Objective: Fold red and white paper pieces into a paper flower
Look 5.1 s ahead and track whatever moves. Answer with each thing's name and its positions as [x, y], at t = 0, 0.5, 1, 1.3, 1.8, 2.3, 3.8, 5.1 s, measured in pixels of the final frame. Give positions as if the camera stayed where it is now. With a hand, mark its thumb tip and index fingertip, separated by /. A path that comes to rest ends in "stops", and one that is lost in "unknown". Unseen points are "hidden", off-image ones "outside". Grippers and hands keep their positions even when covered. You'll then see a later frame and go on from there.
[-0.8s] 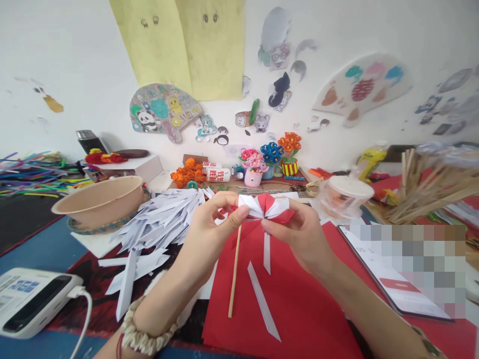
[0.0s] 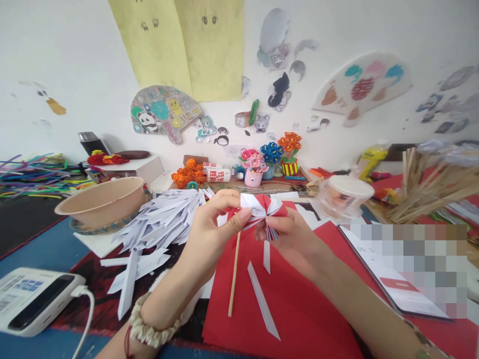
red and white folded paper flower: [263, 212] [261, 212] [260, 210] [260, 210] [265, 209] [262, 210] [269, 216] [270, 207]
left hand: [254, 208]/[254, 219] [253, 204]/[254, 210] [253, 205]/[253, 214] [255, 206]/[255, 218] [256, 208]/[260, 220] [259, 211]/[259, 231] [254, 215]/[252, 227] [247, 215]/[248, 214]
right hand: [262, 219]/[263, 228] [257, 220]/[257, 220] [257, 221]/[256, 220] [258, 221]/[257, 219] [257, 220]/[261, 215] [256, 220]/[256, 219] [259, 231]/[264, 230] [270, 220]/[266, 213]

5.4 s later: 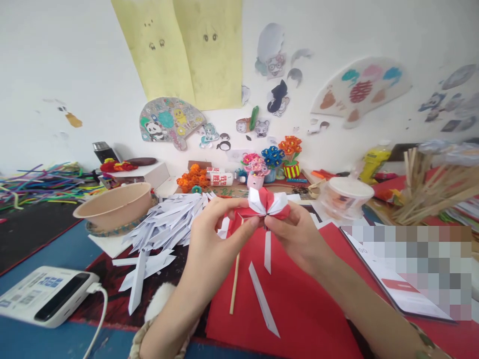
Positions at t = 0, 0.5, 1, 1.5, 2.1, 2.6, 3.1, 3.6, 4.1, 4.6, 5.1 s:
red and white folded paper flower: [266, 205] [267, 205] [270, 206] [265, 209] [262, 214] [256, 223] [257, 224] [256, 224] [259, 222] [265, 221] [266, 223]
left hand: [254, 218]/[252, 209] [265, 211]/[258, 216] [260, 211]/[262, 215] [246, 202]/[254, 213] [251, 209]/[248, 223] [249, 219]/[243, 232] [244, 216]/[238, 228] [241, 214]/[237, 226] [247, 216]/[241, 226] [244, 210]/[243, 222] [254, 208]/[249, 218]
right hand: [262, 218]/[259, 206] [262, 217]/[260, 204] [263, 220]/[260, 205] [265, 223]/[258, 210] [260, 236]/[257, 219] [253, 242]/[257, 226] [255, 240]/[259, 232] [256, 242]/[257, 233] [253, 239]/[256, 231] [258, 237]/[265, 229] [259, 237]/[266, 236]

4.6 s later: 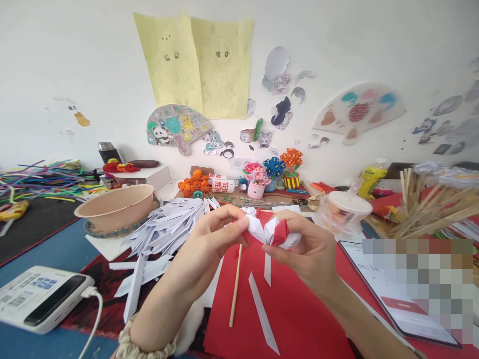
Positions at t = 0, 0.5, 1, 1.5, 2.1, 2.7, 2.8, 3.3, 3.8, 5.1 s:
red and white folded paper flower: [271, 231] [271, 232] [270, 221] [264, 207] [259, 217] [256, 215] [256, 216] [258, 213] [254, 218] [257, 217]
left hand: [251, 219]/[250, 230] [261, 217]/[255, 227] [277, 210]/[268, 220] [259, 214]/[264, 221] [259, 231]/[262, 231] [257, 227]/[259, 228] [258, 228]/[260, 230] [263, 240]/[248, 194] [264, 234]/[253, 196] [257, 222]/[251, 197]
right hand: [263, 246]/[271, 239] [264, 247]/[272, 246] [267, 236]/[271, 220] [269, 226]/[264, 196] [271, 244]/[253, 213] [257, 241]/[263, 195] [258, 237]/[260, 200] [264, 230]/[265, 198] [263, 232]/[258, 202] [258, 236]/[258, 203]

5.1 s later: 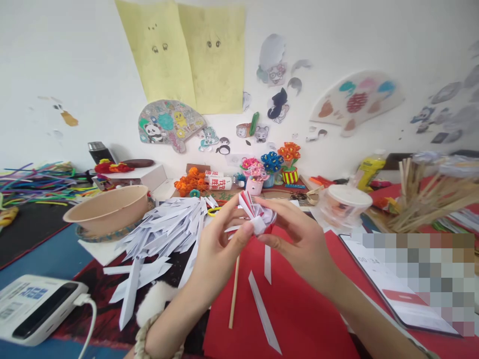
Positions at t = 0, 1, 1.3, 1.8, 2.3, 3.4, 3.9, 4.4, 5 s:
red and white folded paper flower: [254, 215] [258, 216] [257, 220] [269, 221] [274, 237] [267, 251] [266, 260] [271, 247] [277, 247]
left hand: [255, 222]/[248, 195] [240, 211]/[247, 200] [254, 222]/[247, 208] [258, 236]/[253, 207] [265, 258]/[267, 224] [258, 267]/[258, 263] [245, 254]/[255, 275] [242, 248]/[263, 263] [268, 251]/[266, 265]
right hand: [256, 235]/[255, 201] [275, 211]/[260, 225] [277, 210]/[254, 199] [263, 223]/[266, 193] [274, 235]/[268, 183] [259, 247]/[246, 211] [257, 258]/[249, 200] [265, 246]/[261, 194] [278, 240]/[259, 192]

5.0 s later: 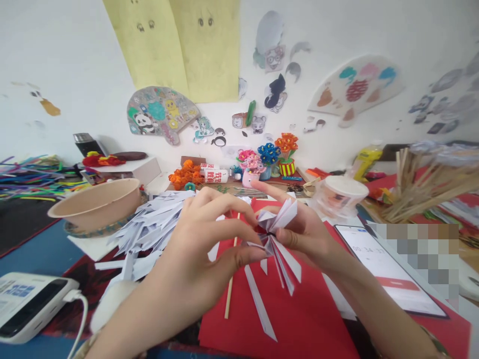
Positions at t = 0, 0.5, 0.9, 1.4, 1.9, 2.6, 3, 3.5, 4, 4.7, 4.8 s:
red and white folded paper flower: [272, 239] [272, 240] [264, 224] [264, 223] [261, 229] [258, 235] [254, 231] [259, 223] [261, 228] [263, 217] [264, 217]
left hand: [263, 243]/[260, 258] [264, 238]/[262, 243] [239, 215]/[245, 220] [243, 223]/[259, 226] [249, 233]/[248, 212] [255, 234]/[241, 229] [246, 227]/[240, 219] [237, 222]/[241, 213] [238, 224]/[245, 213] [244, 222]/[246, 209] [246, 226]/[254, 215]
right hand: [274, 232]/[255, 183] [274, 234]/[253, 182] [259, 225]/[260, 189] [259, 228]/[260, 200] [262, 227]/[250, 196] [254, 234]/[242, 213] [254, 231]/[243, 210] [260, 222]/[260, 204] [265, 228]/[263, 213] [266, 213]/[271, 202] [264, 217]/[268, 204]

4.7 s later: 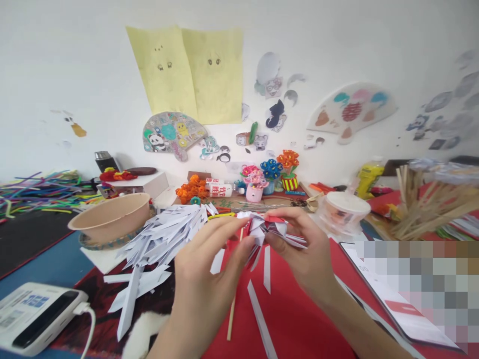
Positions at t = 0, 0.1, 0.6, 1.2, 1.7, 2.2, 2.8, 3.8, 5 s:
red and white folded paper flower: [263, 233] [265, 233] [267, 248] [265, 243] [276, 258] [272, 255] [270, 253] [272, 248] [262, 244]
left hand: [245, 238]/[248, 225] [247, 241]/[255, 231] [262, 254]/[254, 240] [258, 266]/[267, 250] [253, 277]/[266, 266] [246, 256]/[259, 254] [247, 243]/[252, 253] [243, 248]/[261, 251] [237, 239]/[240, 253]
right hand: [266, 230]/[271, 219] [264, 233]/[269, 221] [268, 240]/[259, 203] [277, 238]/[246, 221] [268, 260]/[261, 247] [262, 253]/[269, 244] [261, 248]/[263, 240] [266, 247]/[257, 237] [255, 245]/[254, 236]

